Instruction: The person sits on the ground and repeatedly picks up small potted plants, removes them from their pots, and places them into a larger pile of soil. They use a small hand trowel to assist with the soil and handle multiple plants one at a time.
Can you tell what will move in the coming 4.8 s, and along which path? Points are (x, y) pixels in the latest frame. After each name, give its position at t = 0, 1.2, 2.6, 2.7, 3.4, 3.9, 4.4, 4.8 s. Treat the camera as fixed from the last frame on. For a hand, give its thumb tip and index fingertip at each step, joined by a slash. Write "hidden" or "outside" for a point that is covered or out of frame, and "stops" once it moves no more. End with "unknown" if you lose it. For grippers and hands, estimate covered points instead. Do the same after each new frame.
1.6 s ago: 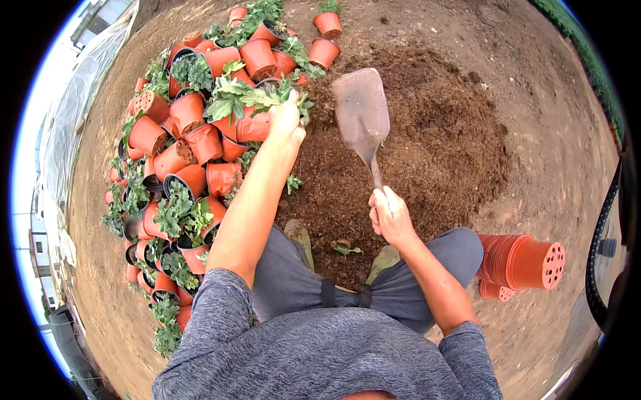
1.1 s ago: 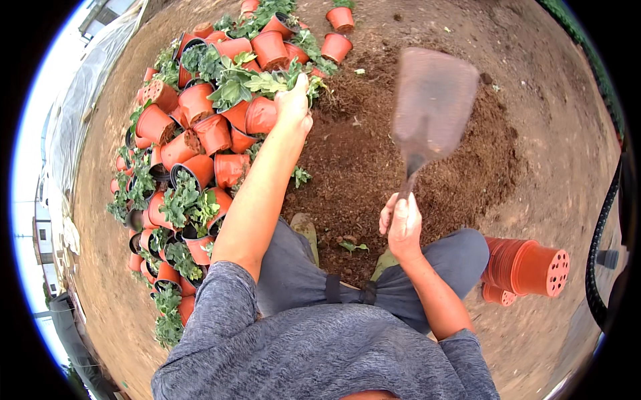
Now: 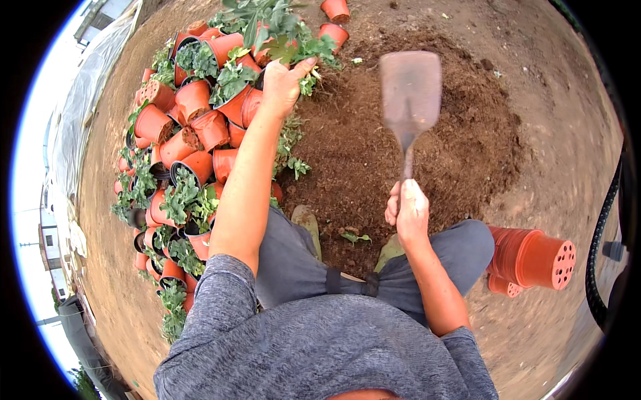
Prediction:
metal hand trowel: (410, 110) (331, 142) (384, 111) (393, 103) stops
leafy green plant: (275, 35) (241, 52) hidden hidden hidden hidden hidden hidden
orange plastic pot: hidden hidden (200, 167) (207, 160) (378, 144) (382, 139) (382, 125) (377, 135)
leafy green plant: hidden hidden (175, 201) (162, 184) (394, 71) (387, 58) (389, 46) (336, 67)
left hand: (316, 63)/(314, 57) (270, 55)/(274, 54) (200, 170)/(196, 170) (201, 163)/(199, 161) (379, 160)/(366, 108) (370, 150)/(355, 95) (327, 103)/(325, 89) (353, 130)/(352, 113)
right hand: (408, 181)/(394, 194) (376, 182)/(374, 199) (420, 142)/(423, 133) (398, 142)/(399, 133) (392, 160)/(390, 123) (434, 128)/(388, 112) (415, 139)/(407, 105) (398, 140)/(410, 106)

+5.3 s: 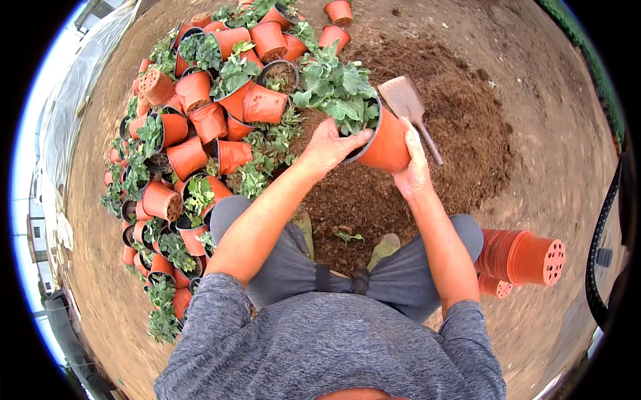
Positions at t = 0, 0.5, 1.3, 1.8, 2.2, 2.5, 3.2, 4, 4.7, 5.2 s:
orange plastic pot: (384, 140) (383, 137) (444, 128) (581, 247) (551, 261) stops
leafy green plant: (335, 88) (307, 94) (306, 69) (303, 62) (303, 54) (297, 50) (300, 73) (217, 73) (257, 366) (243, 349)
left hand: (370, 134)/(368, 115) (353, 112)/(337, 96) (322, 89)/(325, 78) (319, 78)/(320, 68) (337, 73)/(323, 59) (342, 65)/(341, 62) (350, 87)/(337, 78) (262, 97)/(256, 84) (242, 364)/(240, 363) (225, 263)/(221, 260)
right hand: (412, 130)/(401, 120) (411, 127)/(405, 116) (455, 128)/(476, 108) (604, 241)/(619, 221) (559, 251)/(580, 238) (454, 172)/(481, 141) (401, 103)/(404, 93) (396, 126)/(395, 116) (424, 139)/(422, 133) (424, 146)/(421, 140)

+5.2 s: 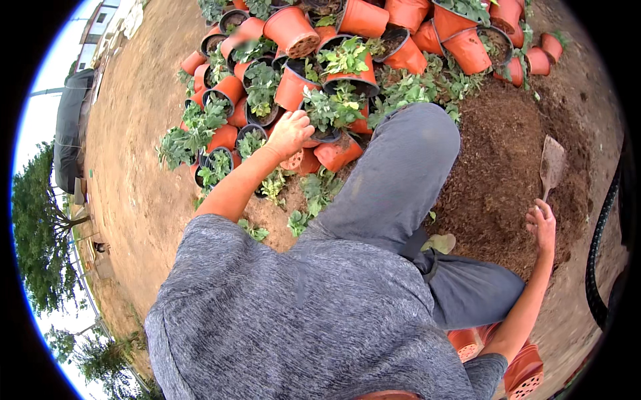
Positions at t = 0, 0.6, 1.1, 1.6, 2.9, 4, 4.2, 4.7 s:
orange plastic pot: (325, 122) (479, 77) (538, 167) (518, 167) (541, 160) (550, 185) (550, 182) (542, 185)
small leafy green plant: (329, 108) (470, 26) (545, 140) (538, 135) (560, 134) (538, 136) (530, 130) (521, 129)
left hand: (306, 136)/(305, 131) (473, 89)/(499, 85) (542, 177)/(555, 180) (547, 207)/(553, 150) (558, 186)/(554, 148) (543, 156)/(550, 141) (548, 176)/(557, 150) (550, 173)/(564, 147)
right hand: (536, 208)/(535, 200) (561, 171)/(547, 131) (588, 219)/(585, 192) (563, 219)/(552, 169) (563, 195)/(559, 176) (575, 220)/(571, 191) (574, 213)/(568, 189) (568, 206)/(558, 178)

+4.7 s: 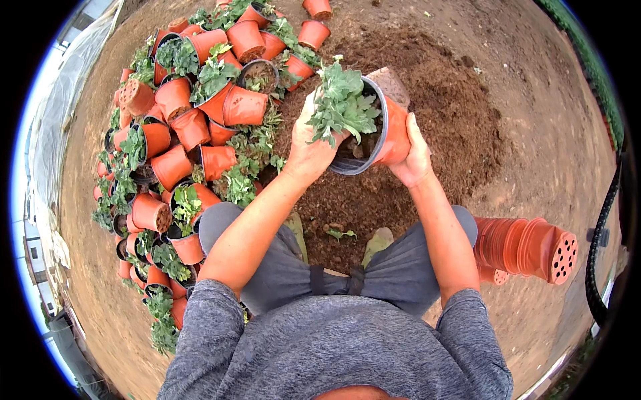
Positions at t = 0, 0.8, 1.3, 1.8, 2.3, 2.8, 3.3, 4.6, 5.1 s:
orange plastic pot: (376, 130) (425, 110) hidden (506, 273) (484, 269) (473, 284) stops
small leafy green plant: (340, 103) (289, 56) (286, 76) (283, 91) (276, 103) (306, 84) (332, 103) hidden hidden
empty orange plastic pot: (493, 275) (493, 275) (493, 275) (493, 275) (485, 270) (471, 281) hidden hidden hidden
left hand: (352, 125)/(341, 91) (296, 79)/(298, 68) (290, 90)/(289, 89) (282, 110)/(281, 104) (276, 120)/(275, 114) (310, 104)/(310, 98) (322, 117)/(317, 109) (251, 312)/(244, 306) (249, 291)/(227, 273)
right hand: (413, 111)/(384, 105) (434, 108)/(459, 90) unknown

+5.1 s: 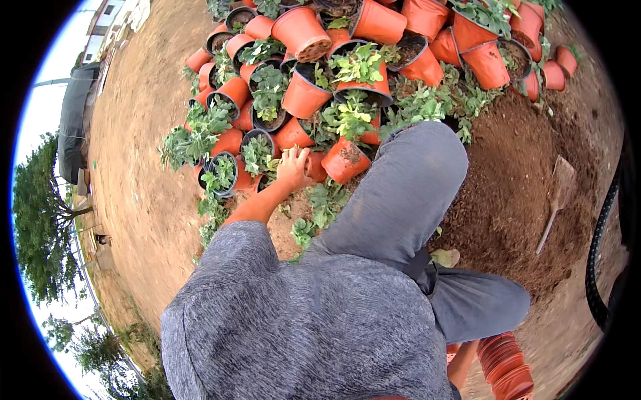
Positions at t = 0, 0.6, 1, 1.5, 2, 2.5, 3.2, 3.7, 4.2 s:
orange plastic pot: (311, 166) (282, 134) (400, 6) (554, 205) (567, 205) (569, 224) (571, 228) (577, 348) outside
large leafy green plant: (327, 200) (334, 156) (526, 26) (587, 209) (559, 105) (549, 134) (547, 108) (537, 72) (535, 60)
left hand: (309, 181)/(307, 149) (275, 156)/(256, 119) (383, 20)/outside (564, 220)/(567, 192) (565, 210)/(565, 185) (560, 218)/(568, 186) (575, 184)/(574, 171) (550, 125)/(536, 97) (542, 113)/(534, 96)
right hand: (501, 305)/(500, 303) (467, 326)/(466, 321) (538, 273)/(547, 260) (561, 217)/(561, 193) (573, 240)/(568, 201) (576, 250)/(573, 220) (570, 246)/(582, 233) unknown

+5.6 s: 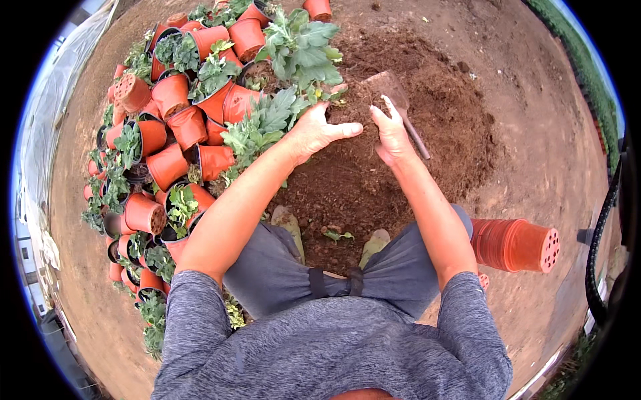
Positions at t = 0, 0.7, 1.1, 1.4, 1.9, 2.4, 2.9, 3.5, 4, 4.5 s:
large leafy green plant: (290, 85) (305, 81) (290, 93) (279, 75) (291, 70) (285, 74) (259, 67) outside outside outside
left hand: (361, 121)/(348, 94) (354, 107)/(346, 102) (351, 99)/(344, 89) (334, 79)/(334, 87) (346, 93)/(345, 86) (339, 88)/(338, 82) (302, 80)/(304, 76) outside (234, 322)/(226, 331) (216, 338)/(208, 345)
right hand: (372, 105)/(374, 94) (355, 126)/(363, 98) (354, 134)/(372, 93) (385, 117)/(395, 95) (368, 105)/(377, 74) (383, 92)/(402, 63) (361, 129)/(360, 117) (398, 146)/(394, 140) (401, 144)/(398, 136) (397, 151)/(393, 143)

